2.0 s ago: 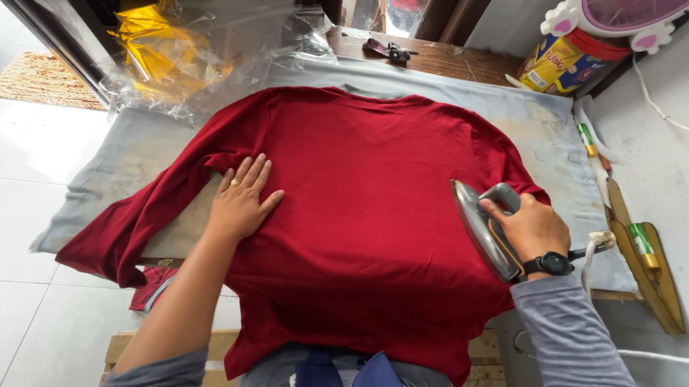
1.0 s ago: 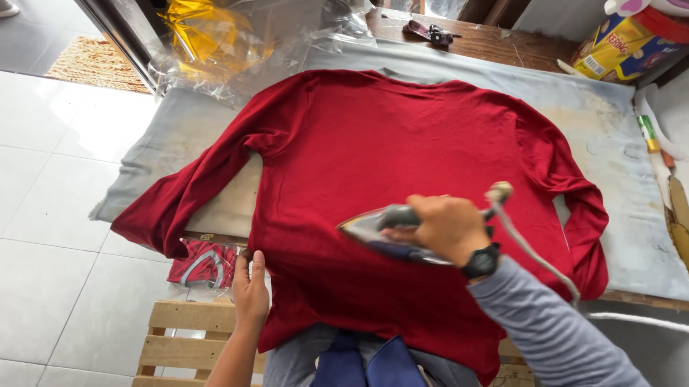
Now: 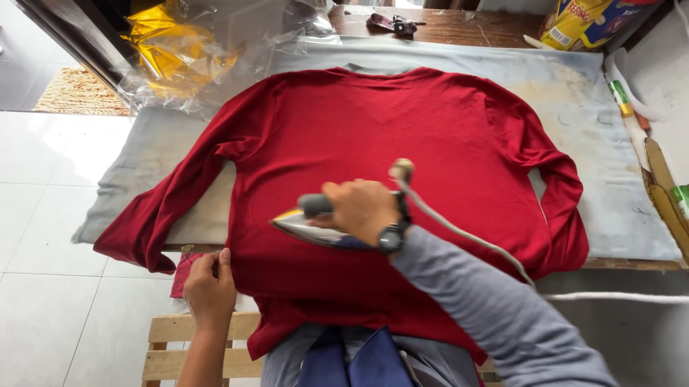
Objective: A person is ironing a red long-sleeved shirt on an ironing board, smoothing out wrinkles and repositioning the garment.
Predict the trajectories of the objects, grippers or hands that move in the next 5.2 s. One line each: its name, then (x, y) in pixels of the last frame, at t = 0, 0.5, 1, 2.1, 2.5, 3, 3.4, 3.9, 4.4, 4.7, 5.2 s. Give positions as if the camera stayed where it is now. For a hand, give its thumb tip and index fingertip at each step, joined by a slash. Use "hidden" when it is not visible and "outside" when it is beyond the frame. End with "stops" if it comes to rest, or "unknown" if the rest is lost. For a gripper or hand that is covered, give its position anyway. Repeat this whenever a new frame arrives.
grey and silver clothes iron: (332, 223) (516, 201) (392, 192) (357, 86) (432, 104) (458, 159) (507, 205) (414, 222) (281, 190) (321, 214) (436, 223)
left hand: (223, 252)/(223, 261) (280, 192)/(273, 173) (285, 179)/(272, 156) (284, 180)/(268, 157) (284, 182)/(268, 159) (283, 183)/(267, 157) (281, 184)/(264, 159) (257, 255)/(236, 234) (233, 255)/(216, 238) (234, 217)/(221, 199) (299, 167)/(284, 140)
right hand: (311, 217)/(338, 200) (499, 197)/(533, 182) (385, 198)/(403, 170) (341, 70)/(373, 65) (414, 82)/(451, 85) (444, 134)/(482, 141) (489, 184)/(530, 190) (393, 214)/(426, 200) (252, 193)/(281, 172) (299, 215)/(325, 193) (422, 225)/(451, 201)

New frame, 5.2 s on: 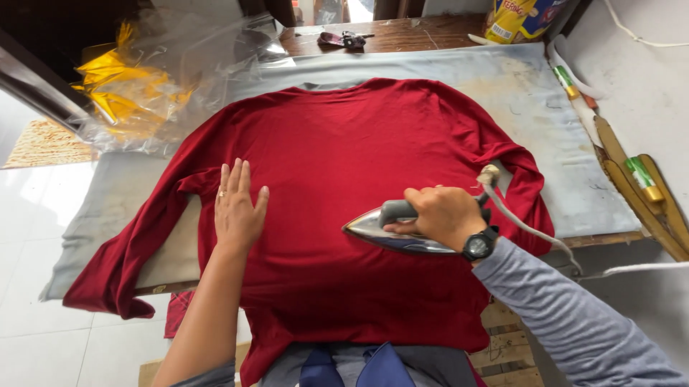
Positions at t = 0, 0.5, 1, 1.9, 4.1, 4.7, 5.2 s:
grey and silver clothes iron: (404, 229) (428, 150) (428, 109) (429, 219) (442, 142) (431, 104) (429, 146)
left hand: (263, 193)/(245, 167) (276, 193)/(256, 173) (277, 192)/(257, 172) unknown
right hand: (390, 233)/(415, 205) (408, 134)/(445, 128) (422, 83)/(451, 85) (416, 208)/(452, 196) (433, 114)/(465, 116) (425, 79)/(455, 82) (417, 116)/(453, 120)

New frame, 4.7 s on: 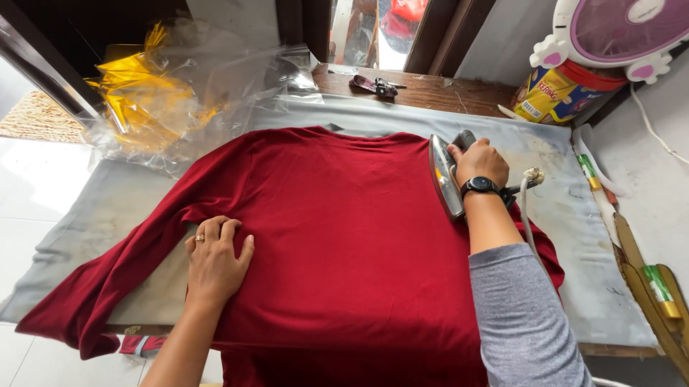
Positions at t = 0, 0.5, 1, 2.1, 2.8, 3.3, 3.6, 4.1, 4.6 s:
grey and silver clothes iron: (452, 172) (444, 222) (469, 303) (312, 232) (541, 346) (586, 262) (593, 267) stops
red long-sleeved shirt: (350, 253) (350, 253) (350, 253) (350, 253) (350, 253) (350, 253) (346, 255) (360, 242) (356, 228)
left hand: (252, 240)/(239, 226) (244, 237)/(234, 229) (215, 252)/(212, 241) (201, 252)/(202, 246) (196, 253)/(199, 248) (208, 251)/(196, 243) (210, 233)/(207, 237) (211, 153)/(207, 108) (230, 160)/(240, 115)
right hand: (451, 146)/(479, 155) (440, 187)/(474, 197) (460, 268)/(498, 277) (311, 216)/(349, 206) (521, 300)/(549, 296) (571, 230)/(618, 238) (487, 239)/(514, 242) (550, 143)/(553, 147) (487, 145)/(507, 129)

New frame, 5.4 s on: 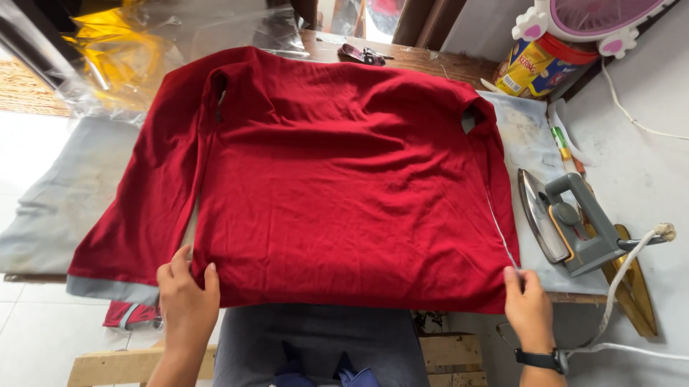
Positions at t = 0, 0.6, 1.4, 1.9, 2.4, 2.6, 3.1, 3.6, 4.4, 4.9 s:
grey and silver clothes iron: (566, 223) (555, 220) (349, 182) (261, 234) (264, 148) (279, 233) (459, 167) (431, 261) (393, 246) (310, 279)
red long-sleeved shirt: (344, 188) (350, 188) (345, 192) (340, 187) (338, 191) (343, 185) (344, 180) (344, 180) (338, 186) (329, 191)
left hand: (206, 266)/(182, 246) (207, 292)/(192, 273) (216, 335)/(213, 330) (196, 354)/(211, 353) (195, 354)/(205, 357) (193, 337)/(197, 338) (261, 207)/(250, 183) (262, 220)/(243, 190) (218, 295)/(203, 284) (195, 317)/(201, 315)
right hand: (508, 271)/(511, 283) (565, 208)/(593, 205) (341, 187)/(372, 164) (273, 248)/(296, 217) (248, 142)/(284, 130) (277, 235)/(304, 212) (450, 145)/(485, 154) (419, 257)/(461, 253) (387, 240)/(424, 227) (313, 276)/(345, 249)

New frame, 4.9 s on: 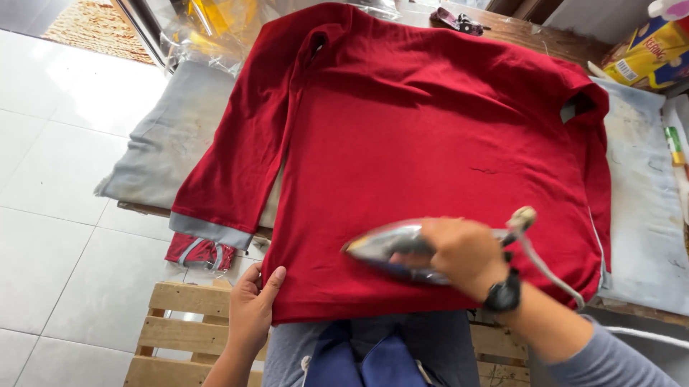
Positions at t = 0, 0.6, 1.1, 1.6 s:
grey and silver clothes iron: (411, 253) (407, 102) (561, 167) (648, 224)
right hand: (399, 249)/(433, 228) (386, 87)/(425, 80) (555, 136)/(594, 151) (654, 188)/outside

